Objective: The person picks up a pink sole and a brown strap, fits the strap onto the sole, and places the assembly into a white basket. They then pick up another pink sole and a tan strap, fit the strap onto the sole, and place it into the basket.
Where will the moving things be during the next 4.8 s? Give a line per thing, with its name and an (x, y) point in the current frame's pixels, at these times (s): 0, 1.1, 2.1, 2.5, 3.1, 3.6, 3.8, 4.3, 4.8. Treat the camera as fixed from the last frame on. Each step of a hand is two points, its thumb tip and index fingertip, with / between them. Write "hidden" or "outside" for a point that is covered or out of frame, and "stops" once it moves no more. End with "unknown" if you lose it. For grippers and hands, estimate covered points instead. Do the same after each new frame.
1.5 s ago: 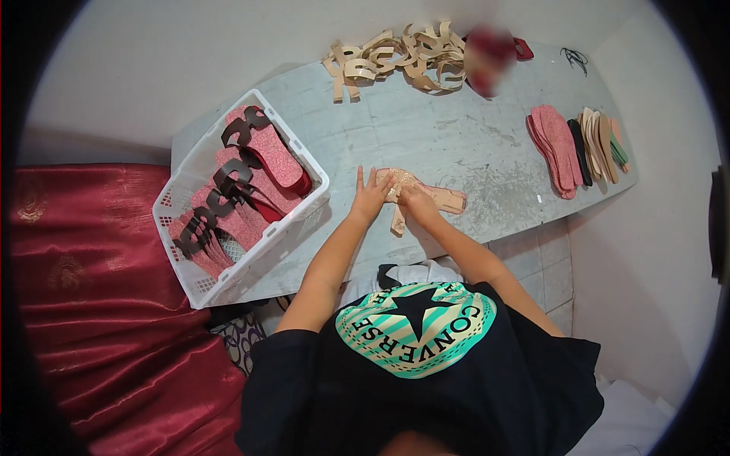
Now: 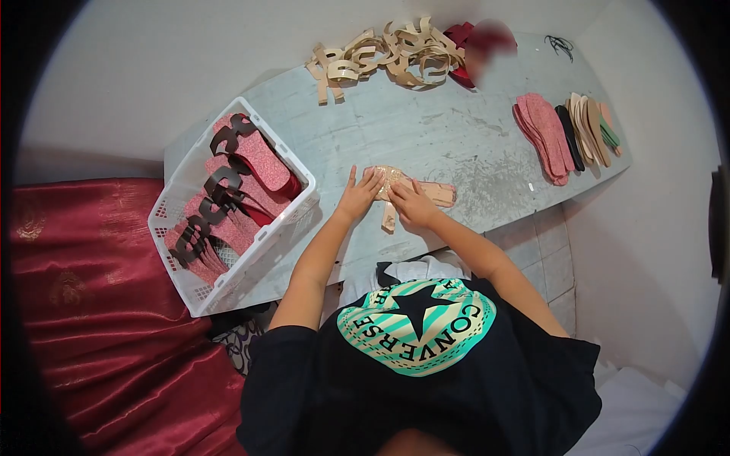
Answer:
pink sole: (417, 189) (416, 188) (418, 187) (414, 188) (401, 188) stops
left hand: (375, 198)/(383, 177) (387, 209)/(382, 181) (389, 203)/(386, 184) stops
right hand: (399, 211)/(392, 193) (392, 203)/(394, 196) (395, 197)/(398, 193) (395, 195)/(396, 186) (397, 181)/(402, 178) (396, 179)/(403, 180) (397, 177)/(402, 178) (396, 178)/(400, 174) (395, 180)/(396, 168)

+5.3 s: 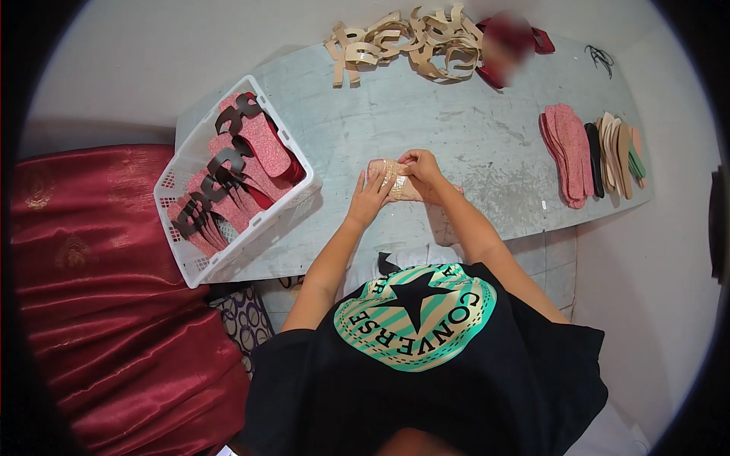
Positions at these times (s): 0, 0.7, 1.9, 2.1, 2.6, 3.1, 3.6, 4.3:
pink sole: (411, 187) (410, 186) (423, 178) (424, 178) (421, 191) (394, 178) (402, 198) (384, 210)
tan H-shaped strap: (395, 177) (394, 177) (396, 176) (396, 175) (399, 191) (400, 180) (391, 173) (373, 186)
left hand: (394, 200)/(396, 179) (394, 198)/(399, 181) (397, 198)/(390, 173) (387, 190)/(391, 173) (391, 197)/(393, 187) (380, 196)/(382, 160) (382, 185)/(369, 160) (357, 192)/(354, 174)
right hand: (398, 172)/(399, 161) (405, 173)/(399, 166) (414, 189)/(401, 177) (414, 189)/(402, 176) (415, 197)/(410, 188) (409, 184)/(411, 179) (401, 178)/(400, 172) (383, 194)/(382, 169)

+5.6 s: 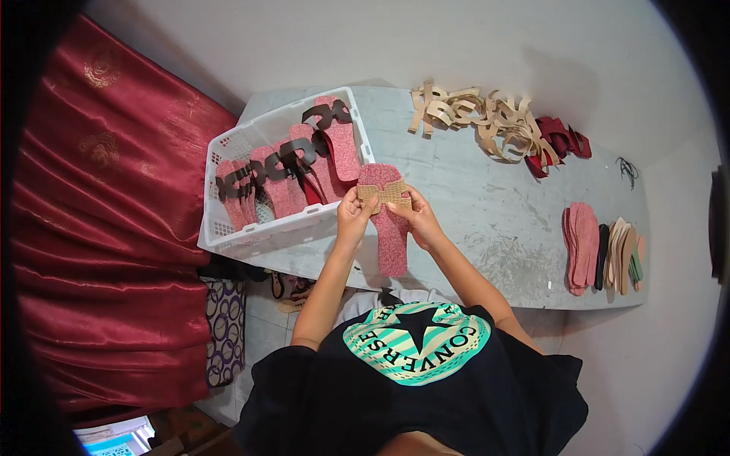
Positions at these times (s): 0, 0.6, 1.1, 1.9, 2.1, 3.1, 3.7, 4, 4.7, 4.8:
pink sole: (388, 220) (355, 196) (305, 160) (315, 166) stops
tan H-shaped strap: (383, 196) (344, 172) (287, 135) (302, 143) (307, 141) stops
left hand: (376, 197)/(373, 186) (337, 173)/(333, 164) (281, 136)/(277, 133) (296, 145)/(292, 143) (301, 144)/(298, 141) (305, 146)/(300, 143) (305, 148)/(282, 137) (302, 150)/(279, 140) (426, 198)/(423, 175) (448, 214)/(450, 192)
right hand: (390, 205)/(391, 185) (358, 181)/(359, 162) (345, 168)/(344, 157) (343, 168)/(339, 164) (337, 171)/(335, 166) (308, 194)/(320, 199) (309, 194)/(326, 198) (313, 188)/(322, 189) (462, 209)/(459, 205) (476, 226)/(473, 221)

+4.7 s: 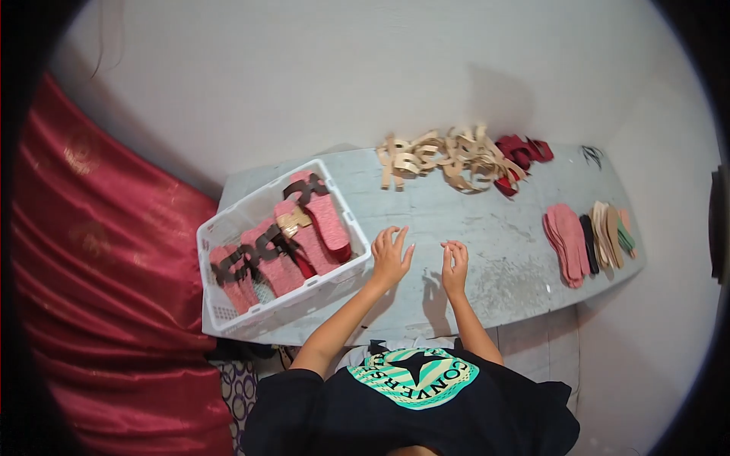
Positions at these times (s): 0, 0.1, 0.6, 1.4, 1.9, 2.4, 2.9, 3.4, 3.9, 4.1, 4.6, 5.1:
pink sole: (568, 242) (568, 242) (568, 242) (572, 243) (560, 245) (488, 244) (443, 241) (434, 228) (439, 232) (444, 235) (443, 241) (453, 252)
tan H-shaped strap: hidden hidden hidden hidden hidden hidden hidden (464, 174) (457, 181) (461, 181) (452, 221) (461, 271)
left hand: (412, 248)/(405, 228) (436, 257)/(433, 237) (517, 286)/(522, 271) (544, 275)/(544, 275) (546, 254)/(543, 254) (487, 250)/(486, 242) (444, 246)/(443, 237) (435, 237)/(434, 227) (439, 241)/(440, 232) (444, 243)/(444, 234) (440, 250)/(441, 240) (448, 259)/(451, 248)
right hand: (447, 250)/(443, 246) (463, 260)/(460, 256) (528, 294)/(527, 290) (568, 275)/(566, 277) (533, 282)/(528, 284) (491, 282)/(485, 280) (476, 239)/(471, 238) (460, 198)/(457, 188) (467, 180)/(462, 173) (475, 183)/(472, 172) (460, 222)/(449, 210) (464, 260)/(460, 255)

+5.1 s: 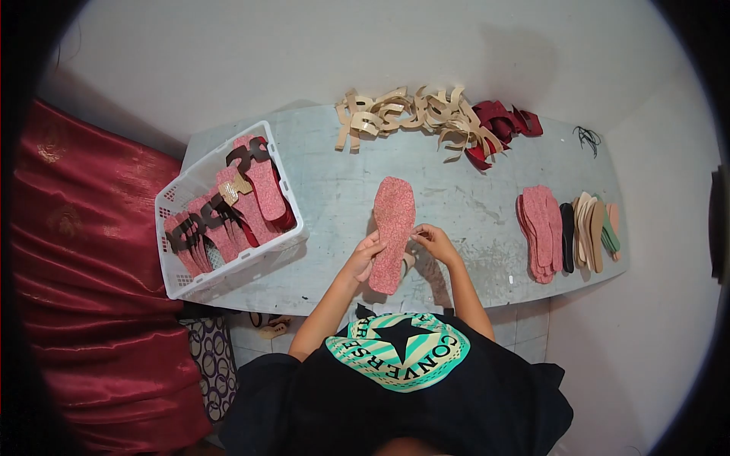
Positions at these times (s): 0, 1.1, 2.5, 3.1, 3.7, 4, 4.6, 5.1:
pink sole: (392, 234) (386, 253) (389, 250) (388, 250) (388, 249) (387, 249) (362, 244) (371, 265)
tan H-shaped strap: (408, 251) (396, 222) (389, 220) (388, 220) (386, 221) (385, 222) (369, 230) (386, 256)
left hand: (386, 241)/(394, 227) (383, 252)/(390, 241) (391, 234)/(398, 230) (388, 235)/(397, 231) (391, 229)/(395, 224) (390, 226)/(392, 218) (379, 237)/(380, 229) (393, 264)/(392, 254)
right hand: (413, 240)/(409, 233) (408, 208)/(403, 199) (423, 203)/(421, 192) (421, 226)/(420, 210) (422, 230)/(412, 214) (421, 232)/(409, 215) (416, 240)/(411, 224) (423, 275)/(415, 268)

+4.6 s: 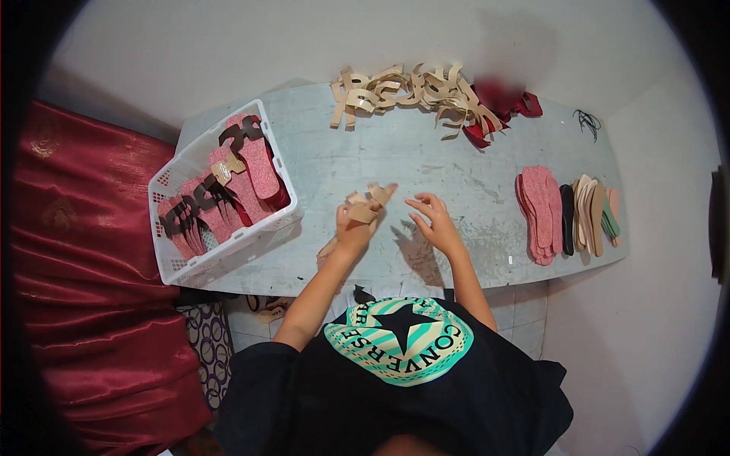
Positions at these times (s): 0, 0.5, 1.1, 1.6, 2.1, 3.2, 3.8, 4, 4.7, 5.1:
pink sole: (358, 221) (367, 243) (367, 244) (365, 242) (366, 241) (369, 240) (370, 241) stops
tan H-shaped strap: (365, 206) (383, 234) (381, 233) (379, 233) (379, 233) (381, 233) (380, 234) (380, 234) (386, 237) (386, 236)
left hand: (375, 214)/(376, 205) (390, 242)/(389, 232) (394, 258)/(386, 231) (388, 262)/(386, 230) (388, 259)/(387, 229) (390, 260)/(385, 225) (390, 260)/(391, 229) unknown
right hand: (413, 216)/(408, 200) (421, 254)/(413, 246) (418, 252)/(414, 247) (403, 235)/(402, 231) (395, 230)/(394, 226) (394, 227)/(409, 196) (399, 239)/(422, 204) (402, 240)/(435, 204) unknown

